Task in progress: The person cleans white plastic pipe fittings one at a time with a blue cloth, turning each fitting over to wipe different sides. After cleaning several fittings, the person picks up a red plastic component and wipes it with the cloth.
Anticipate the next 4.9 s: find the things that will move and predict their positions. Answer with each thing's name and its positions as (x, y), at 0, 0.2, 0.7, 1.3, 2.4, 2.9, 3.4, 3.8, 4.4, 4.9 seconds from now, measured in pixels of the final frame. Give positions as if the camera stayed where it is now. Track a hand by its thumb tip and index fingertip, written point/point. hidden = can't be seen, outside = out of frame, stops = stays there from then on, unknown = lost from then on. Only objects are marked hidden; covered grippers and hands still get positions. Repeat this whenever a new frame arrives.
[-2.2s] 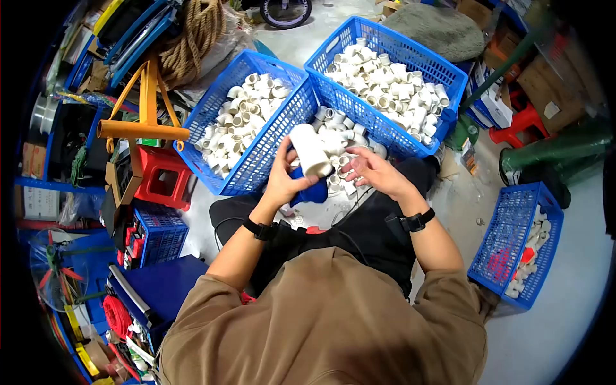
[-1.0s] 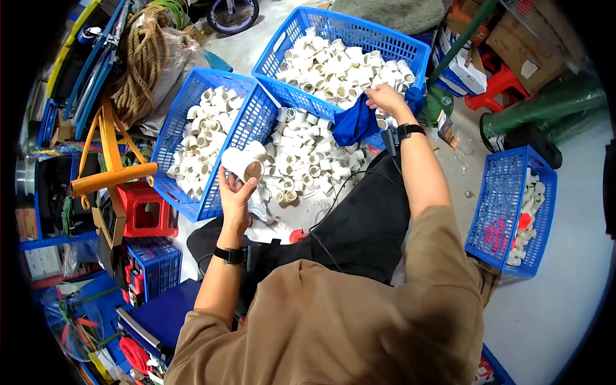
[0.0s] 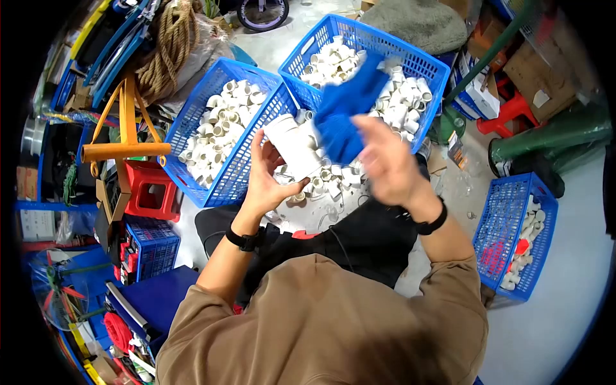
white plastic tee pipe fitting: (294, 146) (274, 167) (254, 183) (268, 195) (253, 182) (252, 165) (258, 187) (255, 197) (262, 218) (260, 161)
blue cleaning cloth: (346, 111) (276, 150) (252, 178) (276, 186) (274, 187) (266, 187) (293, 173) (265, 191) (277, 198) (269, 189)
left hand: (304, 180)/(262, 123) (286, 207)/(249, 137) (260, 218)/(234, 154) (268, 231)/(249, 156) (266, 219)/(227, 155) (277, 193)/(223, 162) (242, 194)/(234, 160) (263, 194)/(249, 173) (246, 186)/(255, 191) (234, 170)/(243, 163)
right hand: (359, 149)/(358, 141) (290, 182)/(292, 154) (287, 219)/(289, 204) (275, 161)/(284, 159) (272, 191)/(277, 165) (265, 174)/(265, 165) (299, 179)/(289, 164) (275, 189)/(270, 162) (282, 174)/(268, 179) (259, 187)/(264, 176)

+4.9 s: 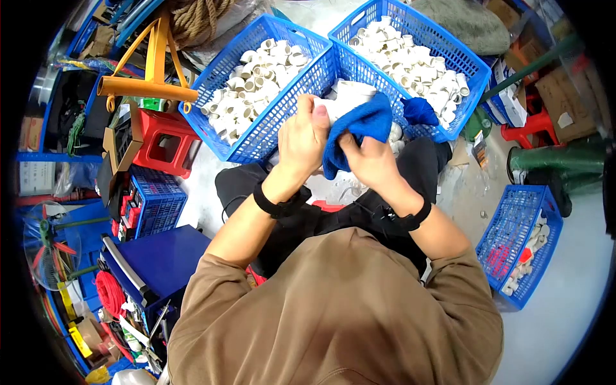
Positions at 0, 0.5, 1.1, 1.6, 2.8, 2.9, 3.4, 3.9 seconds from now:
white plastic tee pipe fitting: (345, 102) (330, 101) (352, 91) (340, 107) (314, 144) (319, 164) (314, 168) (326, 142)
blue cleaning cloth: (360, 130) (352, 146) (355, 149) (368, 135) (366, 124) (345, 143) (342, 142) (358, 142)
left hand: (320, 102)/(318, 103) (293, 92)/(330, 96) (340, 106)/(326, 92) (310, 100)/(328, 108) (270, 111)/(314, 103) (254, 119)/(315, 106) (279, 94)/(315, 105) (330, 129)/(319, 102)
right hand: (339, 129)/(341, 121) (347, 130)/(340, 118) (360, 115)/(341, 124) (356, 124)/(360, 99) (349, 157)/(342, 122) (360, 194)/(308, 124) (320, 150)/(323, 130) (350, 115)/(341, 120)

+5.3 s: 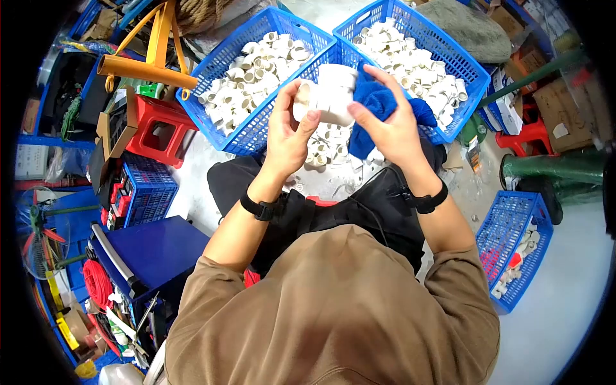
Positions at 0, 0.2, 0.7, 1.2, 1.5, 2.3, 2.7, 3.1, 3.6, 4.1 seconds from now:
white plastic tee pipe fitting: (330, 95) (334, 114) (326, 150) (330, 146) (323, 161) (338, 153) (326, 144) (287, 104) (277, 100) (299, 84)
blue cleaning cloth: (373, 108) (367, 126) (344, 124) (355, 124) (346, 140) (367, 123) (370, 130) (375, 88) (358, 84) (294, 112)
left hand: (316, 104)/(306, 81) (296, 95)/(310, 85) (312, 95)/(329, 98) (314, 105)/(326, 105) (320, 110)/(331, 113) (336, 116)/(334, 115) (305, 120)/(312, 107) (253, 93)/(265, 91) (244, 96)/(253, 96) (298, 114)/(285, 96)
right hand: (351, 104)/(366, 71) (380, 79)/(368, 70) (339, 145)/(336, 95) (353, 129)/(344, 101) (341, 151)/(343, 118) (344, 131)/(343, 115) (381, 83)/(357, 95) (372, 91)/(383, 96) (366, 80)/(375, 70) (302, 142)/(294, 104)

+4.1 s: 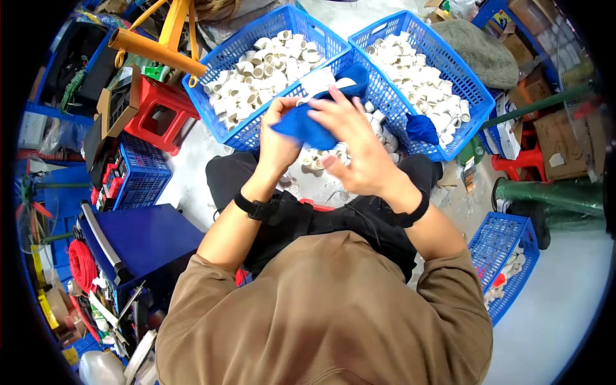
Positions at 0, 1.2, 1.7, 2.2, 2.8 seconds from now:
white plastic tee pipe fitting: (320, 89) (321, 123) (341, 123) (331, 124) (342, 130)
blue cleaning cloth: (318, 117) (337, 88) (356, 164) (353, 121) (356, 139)
left hand: (315, 118)/(304, 98) (332, 142)/(323, 96) (339, 127)/(332, 92) (312, 107)/(328, 101) (335, 121)/(326, 126)
right hand: (322, 148)/(318, 109) (352, 131)/(340, 101) (364, 107)/(347, 109) (341, 118)/(341, 109) (367, 109)/(364, 108)

